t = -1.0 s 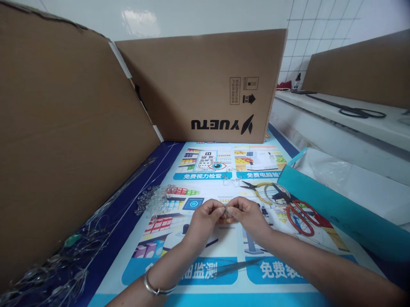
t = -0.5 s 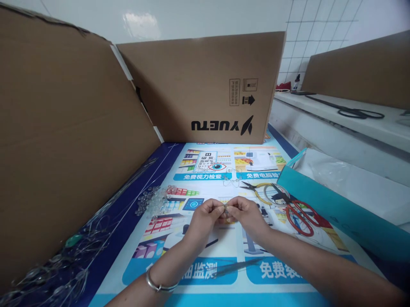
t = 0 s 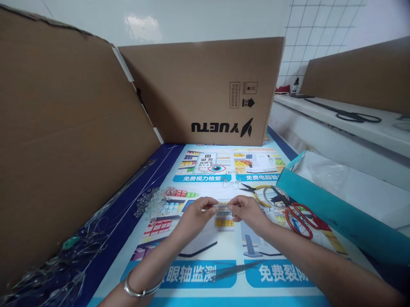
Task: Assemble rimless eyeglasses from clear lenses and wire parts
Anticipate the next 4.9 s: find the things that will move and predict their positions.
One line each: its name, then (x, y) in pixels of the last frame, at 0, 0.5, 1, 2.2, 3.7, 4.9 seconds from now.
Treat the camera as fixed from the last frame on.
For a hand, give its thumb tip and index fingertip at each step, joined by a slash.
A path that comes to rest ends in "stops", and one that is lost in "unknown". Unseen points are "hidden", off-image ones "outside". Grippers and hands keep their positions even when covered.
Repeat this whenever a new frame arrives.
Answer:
clear piece with looped wire assembly: (222, 206) (221, 206) (221, 208) (224, 215) (225, 216) (224, 213)
left hand: (216, 208)/(218, 205) (232, 271)/(230, 268) (231, 268)/(232, 269) (219, 231)/(222, 235) (212, 231)/(221, 230) (218, 214)/(224, 216)
right hand: (229, 207)/(229, 207) (232, 204)/(231, 201) (231, 207)/(230, 205) (234, 228)/(235, 234) (234, 223)/(232, 230) (231, 215)/(226, 215)

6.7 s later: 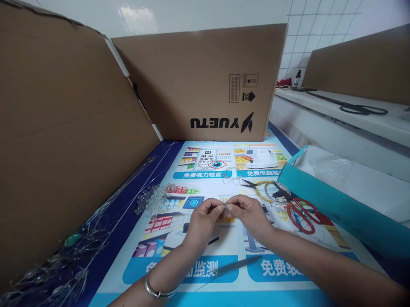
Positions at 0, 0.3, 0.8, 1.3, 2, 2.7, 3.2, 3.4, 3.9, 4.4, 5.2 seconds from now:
bundle of thin straight wires: (236, 265) (236, 265) (236, 265) (236, 265) (236, 265) (236, 265) (236, 265) (236, 265) (236, 265) (248, 265) (238, 273)
left hand: (223, 206)/(224, 208) (223, 206)/(224, 209) (223, 206)/(224, 209) (224, 207)/(224, 208) (226, 208)/(225, 208) (225, 207)/(225, 209) (225, 207)/(224, 206) (226, 221)/(228, 223) (233, 258)/(233, 262) (240, 273)/(239, 267) (224, 234)/(223, 240)
right hand: (230, 206)/(227, 205) (230, 206)/(227, 205) (229, 206)/(227, 205) (228, 205)/(227, 206) (230, 204)/(230, 205) (229, 204)/(229, 205) (230, 203)/(230, 204) (233, 200)/(235, 200) (239, 193)/(238, 193) (239, 194)/(237, 195) (233, 219)/(233, 224)

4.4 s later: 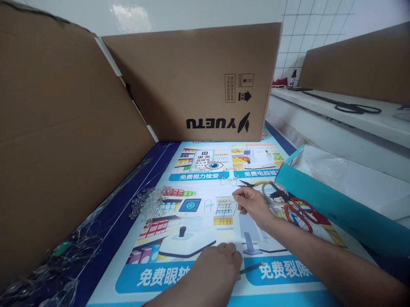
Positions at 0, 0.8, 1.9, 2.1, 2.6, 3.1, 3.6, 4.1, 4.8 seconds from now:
clear piece with looped wire assembly: (223, 205) (223, 214) (220, 214) (220, 214) (222, 214) stops
bundle of thin straight wires: (245, 269) (235, 277) stops
left hand: (237, 276)/(237, 271) (221, 237)/(220, 244) (220, 254)/(219, 259) (223, 243)/(222, 247) (218, 228)/(218, 232) (222, 228)/(224, 232) (209, 228)/(215, 231) (214, 231)/(218, 234) (214, 231)/(219, 232)
right hand: (236, 196)/(234, 196) (230, 221)/(230, 227) (243, 250)/(238, 249) (245, 255)/(239, 255) (232, 234)/(237, 233) (229, 230)/(228, 234) (233, 224)/(233, 229) stops

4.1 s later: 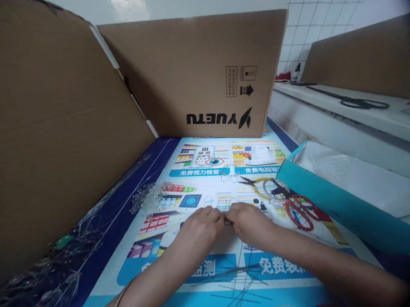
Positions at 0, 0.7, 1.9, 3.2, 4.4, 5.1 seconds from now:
left hand: (215, 227)/(219, 230) (215, 226)/(220, 228) (222, 211)/(221, 211) (223, 206)/(222, 207) stops
right hand: (233, 221)/(231, 226) (234, 220)/(231, 223) (226, 210)/(227, 210) (227, 205)/(228, 206) stops

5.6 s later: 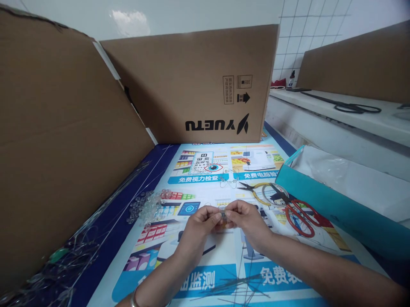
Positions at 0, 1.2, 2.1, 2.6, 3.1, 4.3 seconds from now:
clear piece with looped wire assembly: (224, 214) (224, 214) (224, 214) (216, 207) (215, 206) (221, 219)
bundle of thin straight wires: (235, 282) (235, 282) (235, 282) (235, 282) (224, 299) (237, 291)
left hand: (222, 213)/(222, 214) (224, 213)/(223, 215) (224, 216)/(223, 213) (207, 202)/(203, 200) (207, 201)/(204, 198) (223, 248)/(226, 261)
right hand: (226, 213)/(227, 213) (225, 212)/(227, 213) (226, 214)/(227, 215) (243, 285)/(240, 262) (252, 295)/(253, 301) (239, 249)/(233, 251)

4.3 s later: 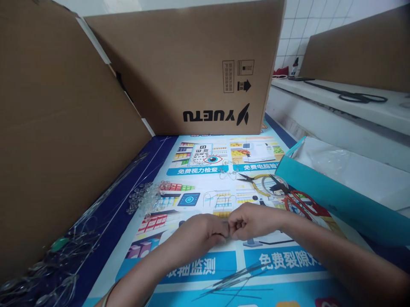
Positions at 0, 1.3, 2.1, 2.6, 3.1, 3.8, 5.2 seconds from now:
left hand: (223, 236)/(227, 248) (217, 224)/(222, 227) (213, 221)/(223, 217) (210, 219)/(221, 215) (216, 207)/(219, 206) (223, 205)/(221, 205) (224, 205)/(223, 205)
right hand: (239, 237)/(234, 239) (238, 221)/(236, 226) (238, 215)/(235, 219) (236, 214)/(232, 218) (225, 211)/(227, 209) (226, 206)/(227, 206) (226, 204)/(228, 204)

